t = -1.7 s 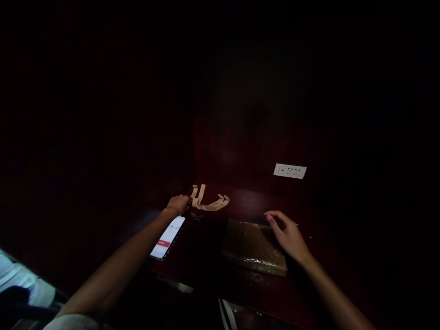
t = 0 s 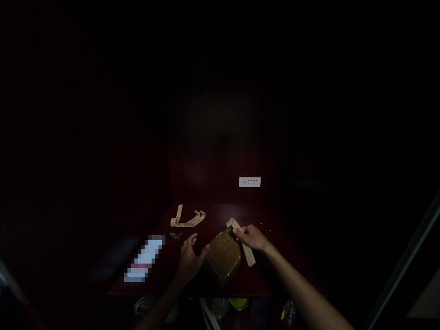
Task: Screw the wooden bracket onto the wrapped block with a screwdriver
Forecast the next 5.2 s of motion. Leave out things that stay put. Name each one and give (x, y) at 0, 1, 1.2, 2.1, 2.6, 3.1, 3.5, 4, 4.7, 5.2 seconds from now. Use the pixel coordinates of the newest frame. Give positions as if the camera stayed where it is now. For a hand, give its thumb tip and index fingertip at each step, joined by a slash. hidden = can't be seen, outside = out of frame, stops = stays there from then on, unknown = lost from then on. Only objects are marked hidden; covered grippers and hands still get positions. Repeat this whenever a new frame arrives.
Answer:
tape-wrapped brown block: (224, 256) (229, 249) (223, 250) stops
wooden bracket: (241, 239) (226, 253) stops
left hand: (207, 245)/(198, 233) (214, 240)/(217, 234) (210, 246)/(212, 243) (210, 254)/(210, 245) stops
right hand: (233, 230)/(238, 241) (230, 259)/(232, 251) (230, 251)/(231, 249) (233, 255)/(231, 250) (234, 256)/(232, 252) (235, 256)/(233, 250) (235, 256)/(233, 249) (234, 257)/(232, 251) (239, 249)/(238, 231) (226, 228)/(223, 223)

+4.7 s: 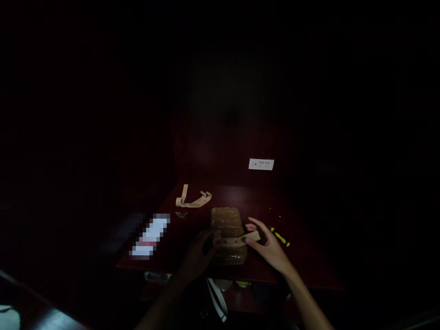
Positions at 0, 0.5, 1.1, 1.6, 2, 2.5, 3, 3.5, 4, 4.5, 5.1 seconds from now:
wooden bracket: (234, 242) (235, 241) (236, 241) (235, 241) (237, 243) (236, 241) (231, 242) (230, 241) (228, 244) (226, 246) (225, 241)
small dark screw: hidden hidden hidden hidden hidden (221, 204) (226, 232) hidden hidden hidden hidden
right hand: (249, 240)/(249, 219) (237, 217)/(233, 210) (187, 209)/(185, 209) (189, 216)/(187, 217) unknown

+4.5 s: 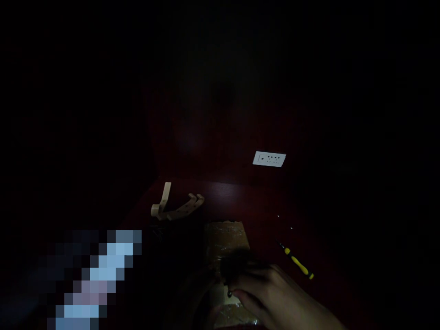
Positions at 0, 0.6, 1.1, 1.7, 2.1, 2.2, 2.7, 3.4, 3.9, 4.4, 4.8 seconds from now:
wooden bracket: (228, 294) (227, 293) (227, 298) hidden hidden hidden hidden (239, 294) (237, 293) (236, 291) (246, 290)
left hand: (213, 305)/(214, 278) (216, 301)/(215, 270) (218, 305)/(222, 275) (225, 294)/(224, 274) (225, 295)/(225, 273) (224, 294)/(224, 272) (223, 290)/(225, 262) stops
right hand: (240, 297)/(227, 299) (235, 301)/(229, 302) (237, 298)/(228, 297) (237, 298)/(227, 280) (238, 299)/(229, 283) (238, 298)/(229, 283) (238, 293)/(233, 287) (245, 301)/(237, 293) (244, 301)/(234, 293) (243, 304)/(234, 294) (292, 268)/(281, 252)

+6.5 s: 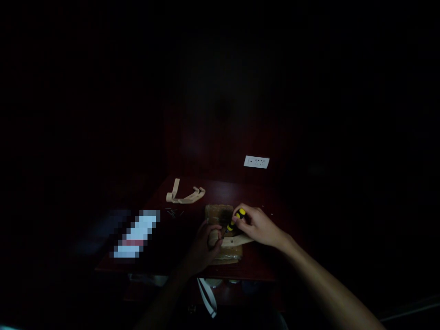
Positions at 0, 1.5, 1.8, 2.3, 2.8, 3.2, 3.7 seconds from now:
right hand: (234, 220)/(234, 219) (227, 225)/(229, 224) (226, 225)/(227, 223) (227, 225)/(228, 224) (227, 225)/(227, 224) (228, 225)/(228, 223) (223, 230)/(224, 221)

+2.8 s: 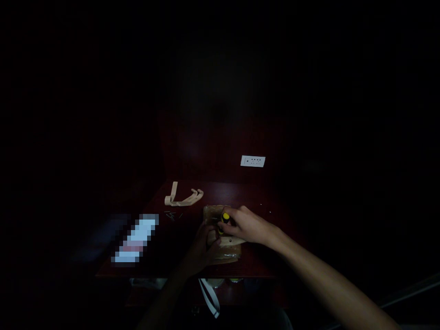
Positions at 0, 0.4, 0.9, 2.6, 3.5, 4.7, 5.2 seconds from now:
left hand: (219, 240)/(219, 227) (218, 240)/(218, 230) (219, 240)/(219, 228) (219, 241)/(219, 232) (220, 240)/(218, 235) stops
right hand: (222, 225)/(223, 225) (224, 226)/(224, 224) (219, 231)/(220, 222) (229, 237)/(221, 229) (222, 233)/(219, 226) (224, 238)/(216, 223) (224, 233)/(219, 225)

